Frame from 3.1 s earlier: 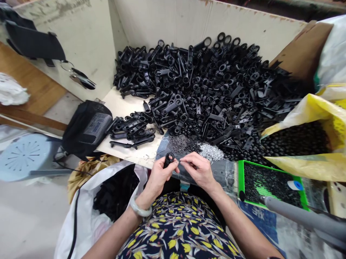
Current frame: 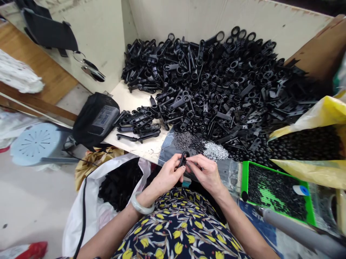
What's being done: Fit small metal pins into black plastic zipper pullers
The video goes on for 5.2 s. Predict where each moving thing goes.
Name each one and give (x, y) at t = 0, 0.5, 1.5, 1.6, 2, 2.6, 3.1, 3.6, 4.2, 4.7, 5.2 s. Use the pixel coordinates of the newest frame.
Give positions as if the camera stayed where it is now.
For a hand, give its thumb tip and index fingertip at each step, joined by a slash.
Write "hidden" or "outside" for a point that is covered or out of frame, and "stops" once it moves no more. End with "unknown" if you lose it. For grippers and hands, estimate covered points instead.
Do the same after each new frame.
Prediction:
black plastic puller with ring end: hidden hidden hidden hidden hidden hidden hidden hidden hidden (156, 113) (172, 155)
thin metal pick tool: (189, 164) (200, 164) (184, 159) (184, 158) (185, 160) (184, 162) (183, 163) (194, 154) (197, 149) (195, 156) (193, 151)
left hand: (186, 167)/(188, 161) (184, 157)/(184, 156) (183, 157)/(182, 155) (183, 156)/(183, 154) (183, 159)/(184, 156) (182, 160)/(182, 158) (181, 165)/(181, 158) (146, 127)/(148, 118) (166, 128)/(167, 132) (161, 115)/(163, 114) (178, 159)/(177, 149)
right hand: (190, 163)/(185, 162) (196, 166)/(192, 153) (196, 169)/(183, 160) (196, 168)/(184, 159) (198, 169)/(185, 159) (196, 171)/(183, 162) (195, 172)/(181, 165) (205, 165)/(194, 155) (198, 150)/(195, 147) (196, 156)/(193, 155) (194, 153)/(193, 154)

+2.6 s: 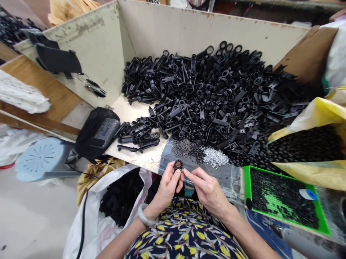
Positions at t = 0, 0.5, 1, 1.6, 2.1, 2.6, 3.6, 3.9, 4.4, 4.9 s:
black plastic puller with ring end: hidden hidden hidden hidden (153, 124) (171, 164) (174, 165) (173, 168) (175, 176) (179, 180)
thin metal pick tool: (183, 170) (182, 171) (192, 162) (196, 156) (194, 163) (193, 159) (192, 167) (191, 169) (193, 174) (197, 175)
left hand: (181, 169)/(182, 166) (181, 173)/(181, 166) (144, 138)/(146, 128) (164, 137)/(165, 140) (158, 126)/(159, 125) (178, 168)/(176, 157) (185, 165)/(184, 168) (185, 168)/(184, 171) (187, 170)/(185, 172) (191, 170)/(189, 172)
right hand: (196, 179)/(182, 171) (194, 180)/(180, 173) (204, 172)/(192, 162) (197, 157)/(194, 154) (196, 163)/(193, 162) (194, 160)/(193, 161) (190, 168)/(189, 168) (188, 170)/(186, 169) (190, 173)/(187, 172) (193, 174)/(190, 172)

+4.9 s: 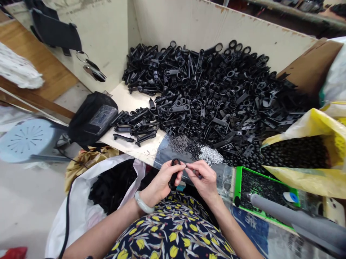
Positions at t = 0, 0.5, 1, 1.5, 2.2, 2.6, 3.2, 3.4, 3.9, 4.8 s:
black plastic puller with ring end: (174, 173) (175, 175) (175, 172) (177, 167) (178, 164) (177, 162) (176, 163) (175, 162) (175, 165) (170, 156)
thin metal pick tool: (192, 170) (193, 172) (193, 173) (187, 170) (185, 169) (184, 164) (182, 166) (181, 166) (180, 168) (177, 156)
left hand: (187, 165)/(184, 167) (187, 167)/(185, 168) (182, 169)/(181, 160) (181, 176)/(184, 168) (182, 166)/(182, 169) (179, 164)/(181, 162) (179, 165)/(180, 164) (179, 165)/(179, 165) (177, 168)/(179, 164) (174, 156)/(176, 154)
right hand: (188, 169)/(186, 167) (189, 170)/(186, 167) (188, 171)/(187, 167) (184, 169)/(180, 164) (186, 171)/(179, 166) (192, 172)/(183, 164) (190, 174)/(181, 166) (189, 174)/(180, 165) (187, 176)/(179, 167) (184, 161)/(176, 155)

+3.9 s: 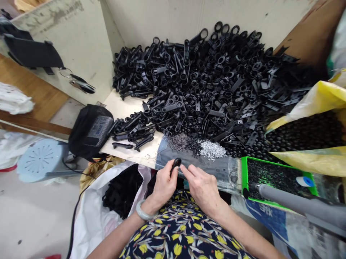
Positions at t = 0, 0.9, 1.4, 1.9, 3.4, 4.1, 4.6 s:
black plastic puller with ring end: (176, 165) (169, 157) (169, 157) (172, 162) hidden hidden hidden
thin metal pick tool: (181, 167) (175, 156) (175, 158) (177, 164) (185, 152) stops
left hand: (178, 168)/(180, 163) (172, 157)/(175, 154) (174, 158)/(175, 156) (175, 165)/(177, 161) (165, 132)/(169, 132) (159, 157)/(167, 155) (171, 153)/(160, 150)
right hand: (190, 174)/(180, 167) (183, 161)/(175, 155) (183, 162)/(175, 158) (185, 169)/(177, 165) (187, 153)/(188, 155) (190, 152)/(189, 152) (186, 152)/(187, 154)

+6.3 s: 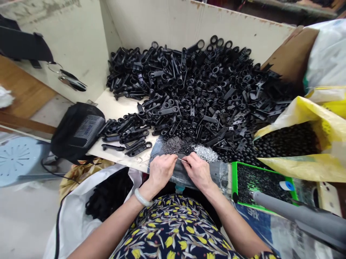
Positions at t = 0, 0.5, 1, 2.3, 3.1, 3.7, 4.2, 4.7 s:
thin metal pick tool: (182, 160) (191, 162) (184, 162) (179, 168) (180, 175) (185, 166) (182, 168) (188, 166)
left hand: (175, 159)/(177, 158) (180, 157)/(182, 158) (180, 159)/(178, 157) (175, 165)/(177, 168) (176, 163)/(177, 164) (177, 166)/(179, 168) (176, 164)/(177, 168) (175, 161)/(178, 162)
right hand: (183, 161)/(182, 161) (188, 162)/(186, 163) (182, 161)/(180, 162) (178, 167)/(173, 165) (181, 165)/(176, 164) (180, 165)/(177, 164) (181, 167)/(176, 164) (184, 165)/(181, 163)

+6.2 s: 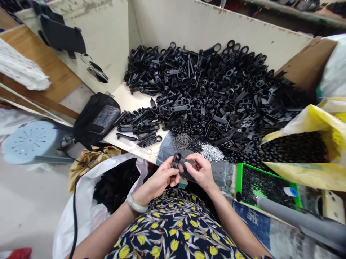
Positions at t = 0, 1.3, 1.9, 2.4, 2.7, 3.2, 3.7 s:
thin metal pick tool: (190, 163) (184, 168) (181, 175) (183, 173) (182, 174) (184, 161) (183, 162)
left hand: (181, 171)/(181, 161) (184, 172)/(185, 161) (185, 169)/(186, 163) (184, 164)/(185, 162) (183, 163)/(184, 160) stops
right hand: (186, 163)/(186, 161) (185, 166)/(182, 167) (186, 168)/(181, 166) (187, 170)/(181, 164) (186, 170)/(179, 163) (196, 167)/(186, 159) (192, 167)/(183, 161)

